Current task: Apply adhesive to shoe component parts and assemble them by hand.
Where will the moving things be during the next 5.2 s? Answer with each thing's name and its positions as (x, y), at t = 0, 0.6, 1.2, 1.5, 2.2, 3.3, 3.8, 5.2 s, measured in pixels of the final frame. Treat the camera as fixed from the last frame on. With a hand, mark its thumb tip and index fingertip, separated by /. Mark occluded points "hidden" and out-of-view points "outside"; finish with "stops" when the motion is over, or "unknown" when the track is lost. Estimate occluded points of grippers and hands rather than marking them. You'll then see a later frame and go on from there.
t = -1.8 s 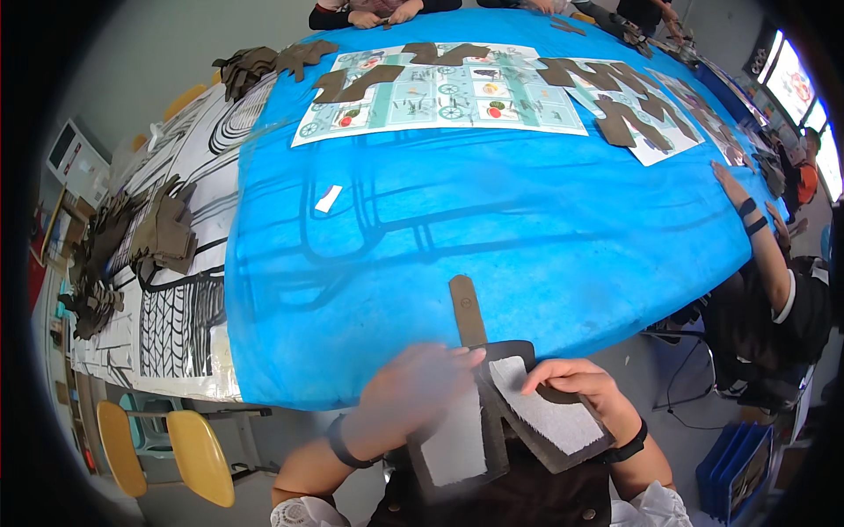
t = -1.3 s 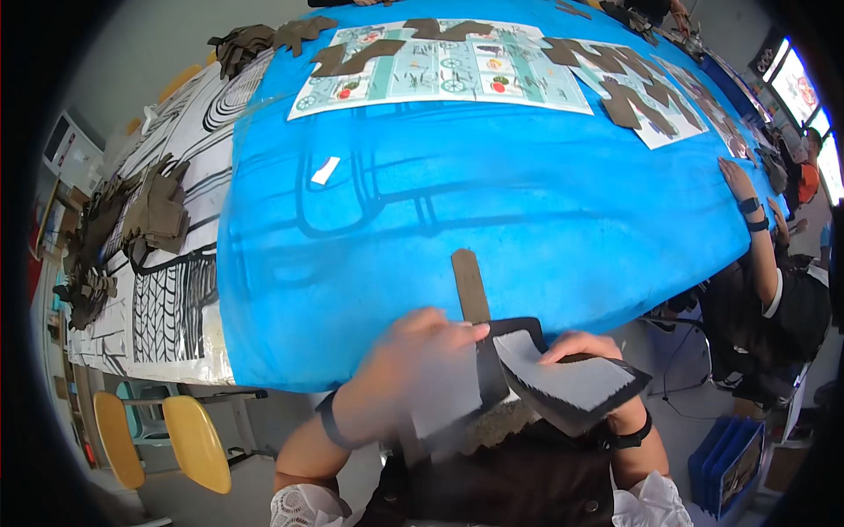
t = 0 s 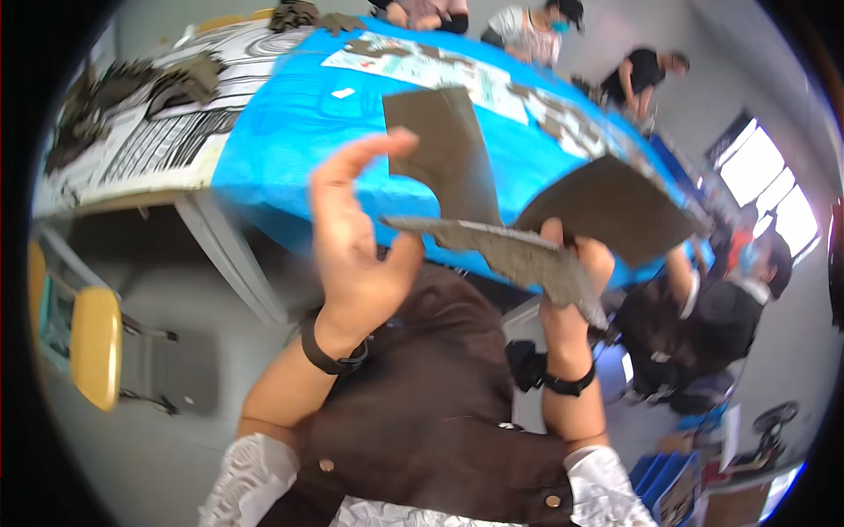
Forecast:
brown leather shoe upper with white lining: (521, 231) (561, 234) (538, 277) (548, 291) (551, 306) (533, 320) (533, 330) (523, 334)
left hand: (432, 217)/(378, 145) (507, 293)/(514, 288) (510, 304)/(503, 294) (508, 322)/(486, 301) (511, 346)/(507, 325) (493, 334)/(489, 327) (488, 332)/(486, 305) (506, 339)/(490, 321)
right hand: (537, 241)/(548, 226) (575, 250)/(580, 240) (522, 293)/(529, 306) (520, 319)/(525, 306) (522, 347)/(532, 344) (521, 344)/(524, 335) (529, 334)/(529, 336) (518, 346)/(526, 345)

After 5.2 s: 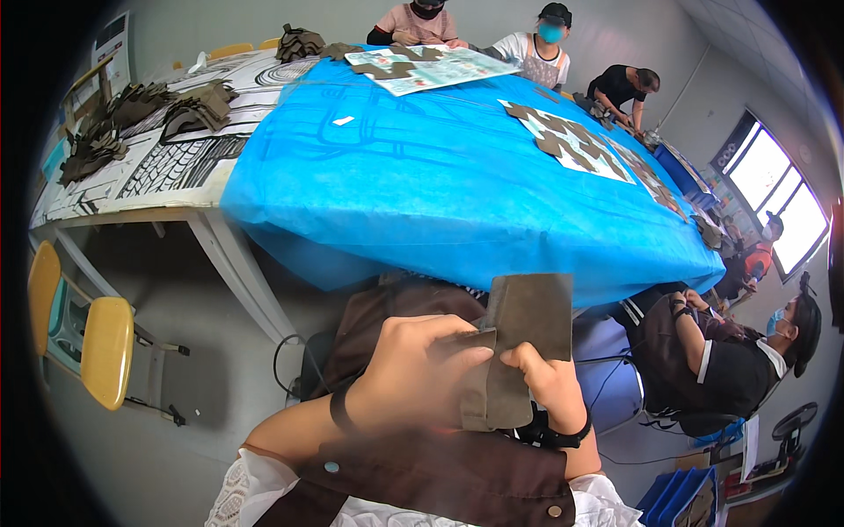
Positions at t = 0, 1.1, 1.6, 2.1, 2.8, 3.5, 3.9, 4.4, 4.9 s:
brown leather shoe upper with white lining: (509, 345) (505, 341) (504, 347) (500, 349) (492, 353) (490, 355) (487, 357) (486, 363) (484, 365)
left hand: (489, 349)/(474, 332) (481, 379)/(475, 328) (471, 338)/(465, 319) (460, 331)/(459, 322) (463, 322)/(450, 321) (463, 321)/(453, 324) (464, 323)/(453, 322) (464, 324)/(452, 325) (462, 325)/(453, 329)
right hand: (506, 358)/(513, 357) (501, 361)/(502, 355) (504, 354)/(510, 349) (509, 324)/(498, 288) (489, 344)/(497, 336) (487, 340)/(493, 338) (484, 340)/(495, 337) (482, 346)/(491, 342) (488, 346)/(493, 347)

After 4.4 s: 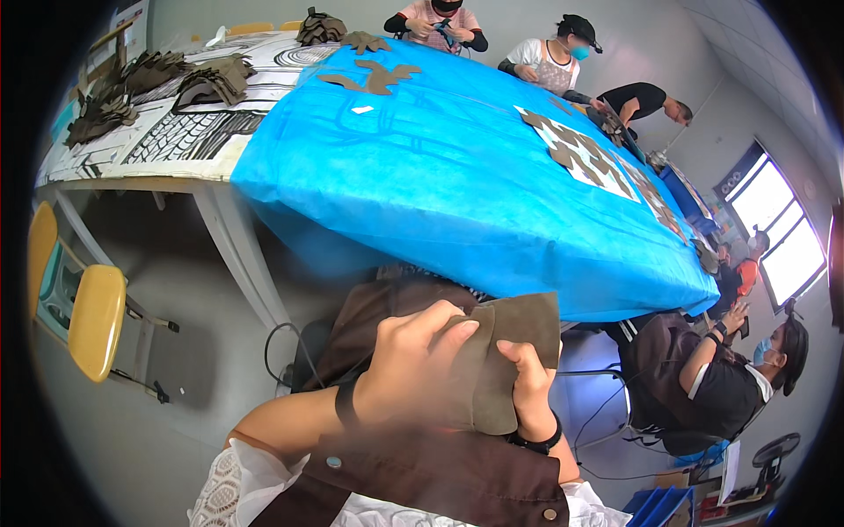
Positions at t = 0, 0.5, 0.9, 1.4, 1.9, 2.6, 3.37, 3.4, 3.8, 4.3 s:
brown leather shoe upper with white lining: (491, 364) (489, 366) (488, 368) (493, 366) (486, 365) (463, 356) (464, 355) (465, 355) (467, 336) (485, 331)
left hand: (475, 323)/(461, 323) (473, 324)/(462, 327) (472, 322)/(462, 327) (469, 326)/(460, 307) (465, 322)/(463, 318) (447, 296)/(452, 293) (462, 304)/(447, 308) (463, 304)/(447, 307) (442, 285)/(441, 283) (469, 318)/(465, 316)
right hand: (486, 347)/(496, 343) (492, 348)/(497, 349) (497, 348)/(493, 350) (496, 353)/(488, 335) (484, 347)/(479, 339) (482, 307)/(471, 286) (475, 305)/(478, 298) (475, 305)/(477, 299) (512, 286)/(504, 254) (493, 295)/(502, 299)

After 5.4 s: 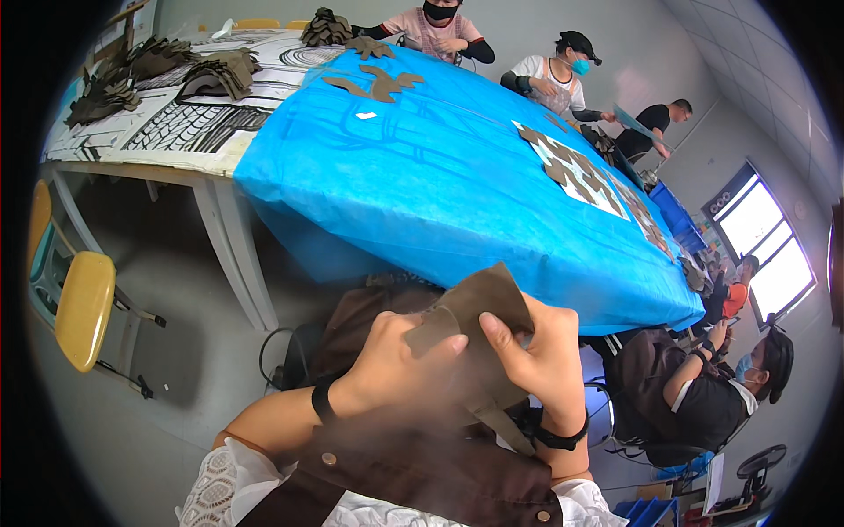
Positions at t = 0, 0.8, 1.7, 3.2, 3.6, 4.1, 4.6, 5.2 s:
brown leather shoe upper with white lining: (475, 343) (455, 313) (436, 329) (469, 358) (499, 357) (487, 362) (487, 362) (484, 369)
left hand: (466, 345)/(453, 349) (450, 325)/(440, 323) (431, 317)/(424, 307) (458, 311)/(456, 303) (483, 322)/(478, 307) (468, 310)/(472, 321) (460, 309)/(469, 325) (455, 309)/(470, 327)
right hand: (482, 318)/(494, 311) (463, 341)/(477, 315) (446, 339)/(466, 344) (464, 340)/(472, 345) (490, 335)/(496, 314) (518, 330)/(506, 348) (525, 332)/(516, 363) (506, 352)/(496, 353)

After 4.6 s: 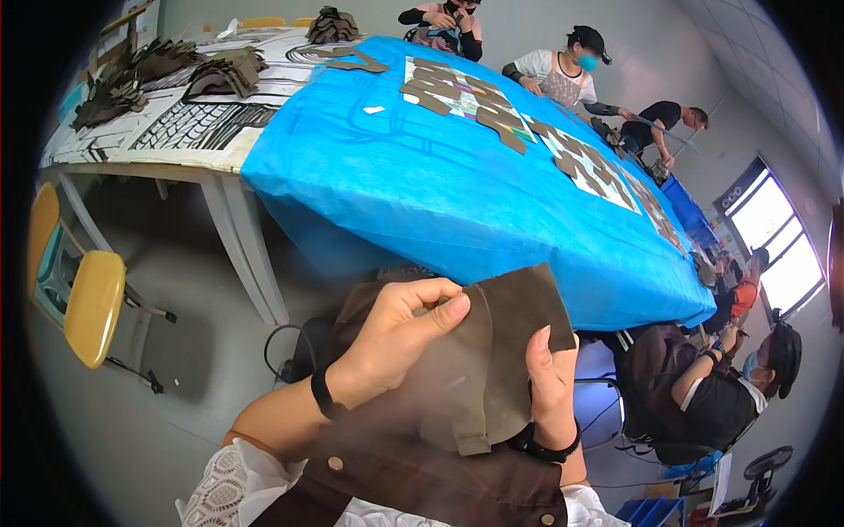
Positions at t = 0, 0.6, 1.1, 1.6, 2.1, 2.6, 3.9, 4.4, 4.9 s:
brown leather shoe upper with white lining: (493, 356) (490, 363) (481, 367) (491, 362) (489, 365) (495, 341) (491, 310) (481, 321) (477, 303)
left hand: (465, 301)/(475, 318) (461, 301)/(477, 320) (465, 302)/(478, 325) (487, 307)/(470, 333) (477, 312)/(502, 303) (487, 348)/(478, 318) (486, 331)/(472, 321) (482, 311)/(473, 298) (464, 290)/(450, 291)
right hand: (532, 325)/(523, 357) (513, 346)/(503, 346) (496, 370)/(486, 309) (517, 345)/(503, 312) (490, 340)/(490, 324) (508, 325)/(507, 297) (493, 324)/(526, 345) (491, 329)/(511, 330) (474, 338)/(503, 349)

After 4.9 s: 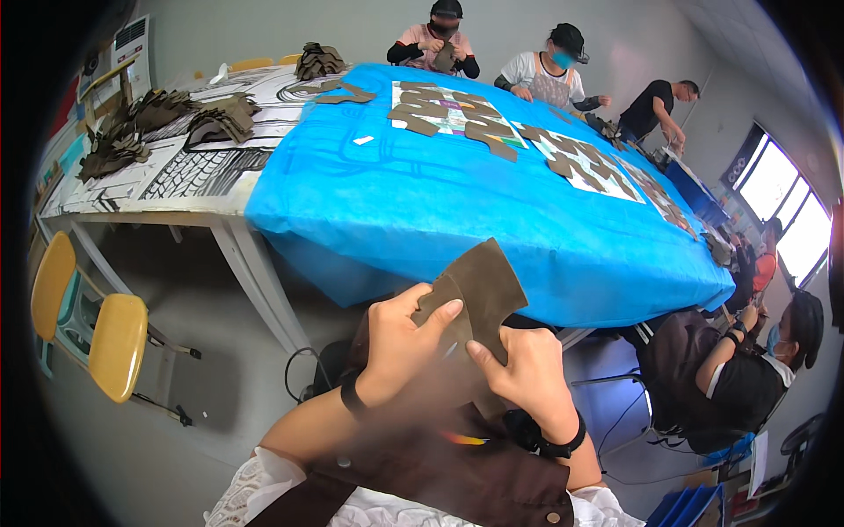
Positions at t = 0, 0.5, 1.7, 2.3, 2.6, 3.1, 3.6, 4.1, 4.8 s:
brown leather shoe upper with white lining: (472, 314) (483, 336) (456, 343) (450, 344) (451, 342) (447, 340) (447, 330) (438, 322) (434, 318)
left hand: (457, 303)/(446, 305) (471, 311)/(463, 284) (452, 316)/(442, 305) (436, 311)/(437, 301) (439, 313)/(440, 303) (435, 307)/(432, 303) (435, 305)/(434, 289) (456, 327)/(451, 310) (436, 299)/(430, 290)
right hand: (473, 347)/(504, 356) (481, 329)/(492, 318) (467, 345)/(469, 337) (466, 337)/(470, 335) (465, 345)/(471, 344) (463, 348)/(469, 346) (466, 341)/(471, 335) (474, 343)/(477, 334) (464, 347)/(475, 346)

